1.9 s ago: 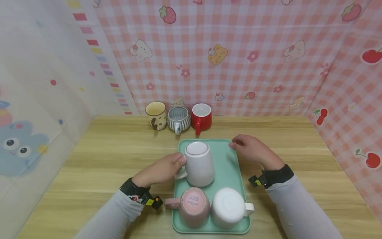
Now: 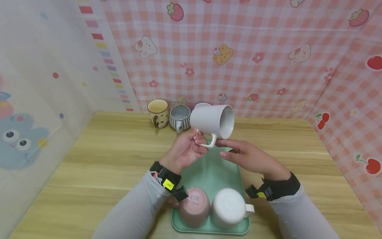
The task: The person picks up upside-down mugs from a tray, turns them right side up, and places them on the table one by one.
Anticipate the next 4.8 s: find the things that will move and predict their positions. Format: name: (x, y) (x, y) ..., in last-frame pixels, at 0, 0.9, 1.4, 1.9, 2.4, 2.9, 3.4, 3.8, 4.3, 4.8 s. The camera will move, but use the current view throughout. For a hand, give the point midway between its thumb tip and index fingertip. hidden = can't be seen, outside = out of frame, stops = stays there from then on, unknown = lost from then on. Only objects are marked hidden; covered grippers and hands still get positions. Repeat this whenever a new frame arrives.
white ribbed mug: (213, 121) (216, 115) (216, 115) (218, 116) (218, 116) (228, 110) (234, 107) (229, 111) (226, 114) (226, 114)
left hand: (196, 130) (208, 136) (211, 139) (214, 141) (211, 143) (193, 138) (180, 147) (179, 151) stops
right hand: (215, 146) (220, 140) (221, 139) (221, 141) (222, 143) (228, 136) (228, 123) (224, 124) stops

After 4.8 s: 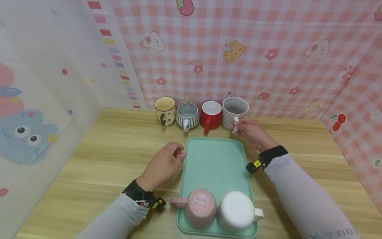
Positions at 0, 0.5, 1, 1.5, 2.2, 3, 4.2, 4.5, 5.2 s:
white steel-lined mug: (236, 212) (236, 212) (236, 212) (236, 212) (236, 212) (237, 213) (233, 144) (227, 129) (223, 116)
right hand: (230, 123) (235, 126) (244, 157) (253, 202) (255, 213) (256, 210) (253, 149) (244, 133) (236, 125)

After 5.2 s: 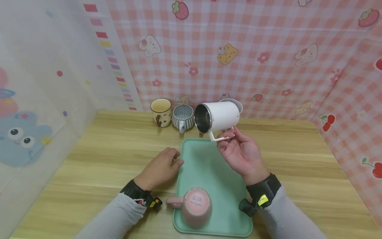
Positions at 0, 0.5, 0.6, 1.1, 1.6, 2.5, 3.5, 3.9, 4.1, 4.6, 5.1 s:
white steel-lined mug: (217, 117) (214, 118) (214, 119) (216, 116) (218, 113) (216, 115) (251, 98) (258, 103) (256, 106) (255, 113) (253, 116)
left hand: (181, 157) (191, 150) (196, 147) (210, 136) (210, 131) (210, 128) (248, 112) (257, 113) (255, 114) (255, 121) (252, 123)
right hand: (230, 125) (227, 127) (227, 128) (228, 127) (224, 128) (215, 133) (222, 166) (229, 171) (231, 173) (238, 176) (245, 180)

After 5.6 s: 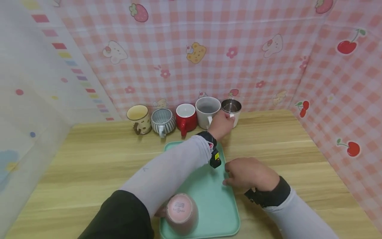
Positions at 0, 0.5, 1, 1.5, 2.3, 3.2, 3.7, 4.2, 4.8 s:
pink mug: (181, 213) (181, 213) (181, 213) (181, 213) (181, 213) (183, 212) (188, 211) (192, 208) (198, 192)
left hand: (229, 118) (216, 106) (175, 131) (162, 145) (164, 199) (162, 210) (167, 207) (173, 202) (178, 185)
right hand: (226, 179) (222, 178) (218, 168) stops

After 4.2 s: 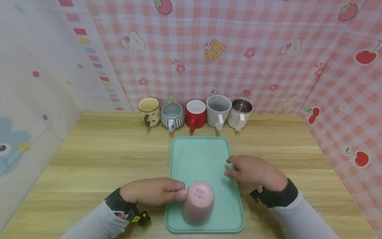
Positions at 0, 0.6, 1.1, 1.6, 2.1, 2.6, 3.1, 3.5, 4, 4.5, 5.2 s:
pink mug: (198, 202) (205, 188) (213, 156) (214, 130) (211, 128) (209, 127) (213, 126) (212, 122) (212, 123) (213, 126) (219, 123)
left hand: (182, 195) (188, 179) (191, 155) (193, 135) (194, 138) (193, 138) (199, 139) (205, 137) (207, 140) (209, 145) (213, 147)
right hand: (223, 167) (224, 166) (223, 167) (223, 167) (220, 162) (206, 149) (212, 146) (216, 142) (216, 141) (217, 144) (222, 141)

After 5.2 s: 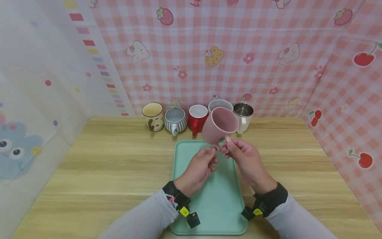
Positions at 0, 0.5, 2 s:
pink mug: (220, 125) (249, 106) (264, 114)
left hand: (215, 149) (195, 147) (190, 153)
right hand: (224, 142) (245, 123) (260, 122)

